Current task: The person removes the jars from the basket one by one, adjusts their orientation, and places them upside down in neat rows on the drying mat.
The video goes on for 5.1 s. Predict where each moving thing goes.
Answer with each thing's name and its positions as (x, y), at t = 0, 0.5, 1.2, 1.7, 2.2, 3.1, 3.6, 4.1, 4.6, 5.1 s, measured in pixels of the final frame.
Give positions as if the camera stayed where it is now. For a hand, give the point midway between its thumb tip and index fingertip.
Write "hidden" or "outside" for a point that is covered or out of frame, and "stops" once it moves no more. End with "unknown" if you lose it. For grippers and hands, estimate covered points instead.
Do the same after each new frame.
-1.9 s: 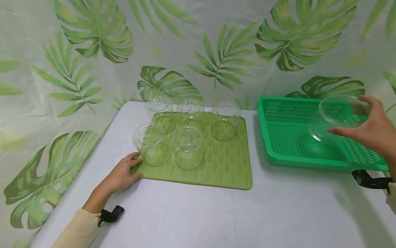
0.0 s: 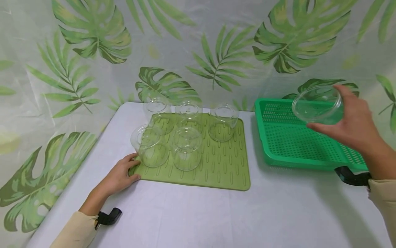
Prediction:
clear plastic jar: (318, 106) (312, 106) (278, 116) (252, 128) (239, 133) (242, 130) (239, 128) (236, 125) (235, 128) (233, 129)
right hand: (323, 105) (317, 107) (278, 118) (249, 127) (233, 134) (238, 131) (236, 131) (233, 128) (231, 130) (228, 132)

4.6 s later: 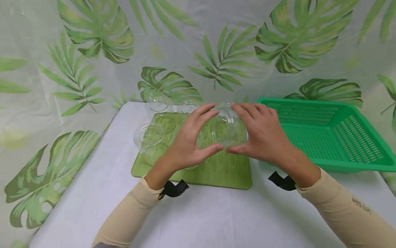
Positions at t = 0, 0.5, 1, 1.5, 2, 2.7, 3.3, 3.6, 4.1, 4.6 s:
clear plastic jar: (236, 127) (234, 128) (234, 131) (233, 132) (236, 134) (239, 133) (244, 132) (245, 129) (244, 128) (244, 133)
left hand: (223, 130) (226, 130) (227, 132) (228, 133) (228, 136) (222, 135) (222, 133) (219, 128) (218, 127) (222, 137)
right hand: (232, 129) (229, 131) (227, 133) (228, 134) (236, 138) (252, 133) (259, 128) (263, 125) (265, 122) (270, 121)

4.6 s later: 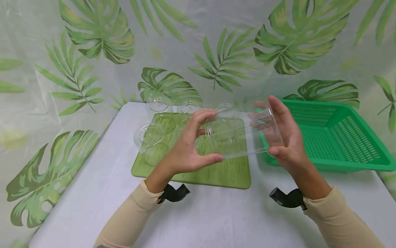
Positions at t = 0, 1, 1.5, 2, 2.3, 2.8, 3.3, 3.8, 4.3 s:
clear plastic jar: (243, 132) (254, 131) (261, 132) (265, 132) (264, 131) (266, 129) (264, 127) (252, 128) (243, 133)
left hand: (222, 136) (196, 136) (150, 152) (135, 147) (140, 152) (145, 162) (146, 165) stops
right hand: (269, 121) (273, 122) (279, 126) (283, 127) (280, 126) (281, 123) (278, 120) (262, 121) (250, 124)

